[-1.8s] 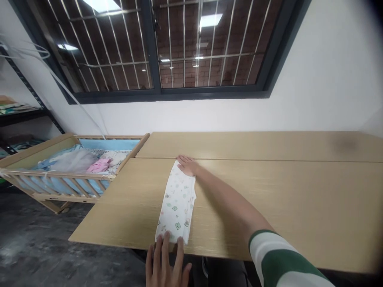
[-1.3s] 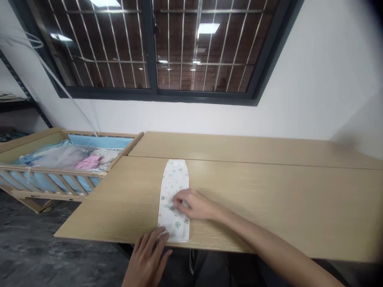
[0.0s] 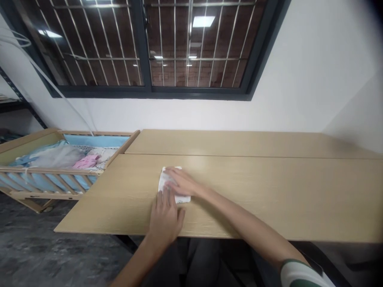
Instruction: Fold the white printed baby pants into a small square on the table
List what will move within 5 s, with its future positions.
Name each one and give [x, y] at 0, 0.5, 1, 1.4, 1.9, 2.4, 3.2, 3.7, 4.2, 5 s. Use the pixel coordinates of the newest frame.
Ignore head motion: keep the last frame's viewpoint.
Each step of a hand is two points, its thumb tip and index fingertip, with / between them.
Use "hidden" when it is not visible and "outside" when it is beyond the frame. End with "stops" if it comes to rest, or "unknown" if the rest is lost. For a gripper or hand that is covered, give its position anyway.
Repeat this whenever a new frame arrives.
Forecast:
white printed baby pants: [174, 186] [174, 186] [172, 186] [172, 176] [173, 174] [173, 174] [175, 171] [179, 181] stops
left hand: [180, 203]/[171, 190] [178, 214]/[170, 200] [159, 202]/[164, 200] [164, 177]/[164, 175] [163, 172]/[162, 167] [176, 178]/[171, 166] [169, 176]/[172, 172] [172, 183]/[174, 169] [181, 187]/[180, 180] [172, 181]/[166, 183]
right hand: [167, 182]/[162, 172] [167, 179]/[162, 171] [178, 194]/[175, 186] [182, 177]/[179, 178] [183, 167]/[184, 162] [174, 181]/[171, 167] [180, 176]/[177, 165] [182, 170]/[187, 164] [180, 170]/[178, 162] [183, 170]/[183, 162]

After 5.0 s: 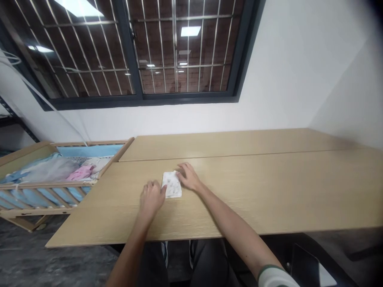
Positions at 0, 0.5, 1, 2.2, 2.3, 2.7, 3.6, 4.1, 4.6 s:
white printed baby pants: [172, 185] [160, 205] outside outside outside [169, 213] [177, 198] [176, 197] [172, 196]
left hand: [166, 185]/[161, 187] [154, 204]/[150, 209] outside unknown
right hand: [177, 173]/[177, 165] [165, 195]/[167, 191] outside outside [161, 275]/[150, 272] [192, 165]/[190, 163] [190, 163]/[190, 162] [190, 162]/[191, 161] [185, 156]/[188, 154]

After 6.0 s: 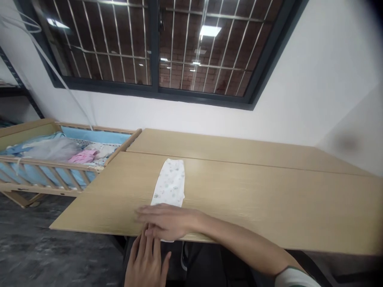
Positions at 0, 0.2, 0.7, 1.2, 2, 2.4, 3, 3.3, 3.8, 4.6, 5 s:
white printed baby pants: [168, 197] [168, 197] [168, 197] [168, 197] [192, 202] [185, 188] [187, 188] [187, 188] [187, 188] [184, 176] [183, 176]
left hand: [163, 248]/[161, 227] [163, 251]/[162, 228] [161, 249]/[159, 226] [176, 233]/[175, 216] [174, 226]/[179, 221] [179, 167]/[178, 167] [192, 217]/[184, 205] [188, 215]/[184, 201] [174, 199]/[177, 200] [174, 173]/[172, 164] [185, 180]/[180, 168]
right hand: [146, 234]/[133, 220] [155, 237]/[143, 218] [168, 168]/[164, 162] [178, 168]/[174, 162] [203, 220]/[198, 224] [190, 172]/[191, 168] [175, 198]/[165, 190] [179, 175]/[174, 167] [195, 212]/[189, 192] [192, 172]/[193, 165] [182, 180]/[177, 170]

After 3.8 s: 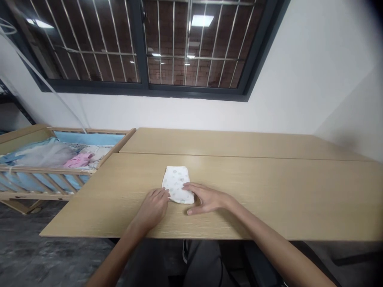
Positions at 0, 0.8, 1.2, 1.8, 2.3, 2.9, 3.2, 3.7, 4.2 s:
white printed baby pants: [178, 185] [177, 174] [176, 174] [176, 174] [178, 172] [179, 180] stops
left hand: [166, 198]/[170, 198] [167, 172]/[165, 162] [179, 178]/[174, 166] [178, 183]/[174, 169] [169, 174]/[170, 171] [174, 186]/[175, 182] [183, 184]/[180, 180] [193, 200]/[181, 188] [172, 180]/[165, 182]
right hand: [187, 209]/[181, 190] [185, 169]/[187, 162] [175, 178]/[171, 168] [178, 180]/[180, 165] [185, 171]/[186, 161] [183, 172]/[187, 168] [182, 170]/[180, 161] [177, 180]/[170, 173] [184, 168]/[184, 161]

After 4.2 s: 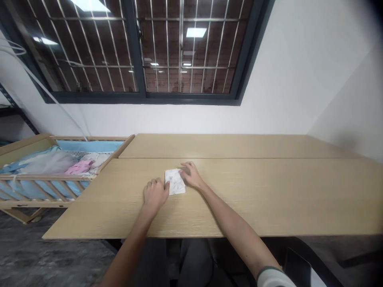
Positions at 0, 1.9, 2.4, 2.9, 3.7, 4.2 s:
white printed baby pants: [175, 182] outside outside outside [172, 203] [174, 193]
left hand: [168, 181]/[162, 184] outside unknown
right hand: [180, 170]/[180, 164] outside [108, 257]/[91, 260] [170, 208]/[159, 207] [190, 165]/[185, 167] [188, 161]/[189, 160]

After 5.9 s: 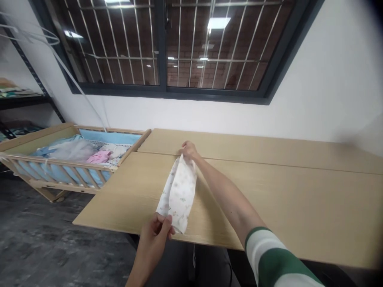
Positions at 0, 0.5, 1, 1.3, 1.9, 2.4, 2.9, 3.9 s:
white printed baby pants: [178, 195] [172, 195] [180, 192] [180, 192] [180, 192] [193, 208] [188, 185] [186, 187]
left hand: [172, 213]/[169, 228] [163, 227]/[160, 221] [177, 243]/[175, 224] [174, 241]/[175, 223] [181, 236]/[182, 225] [175, 245]/[189, 241] [182, 162]/[183, 165] [184, 208]/[181, 197]
right hand: [181, 151]/[182, 146] [165, 160]/[166, 157] [162, 212]/[153, 197] [174, 166]/[173, 158] [186, 195]/[182, 192] [208, 240]/[195, 240] [193, 166]/[193, 163] [180, 173]/[176, 164]

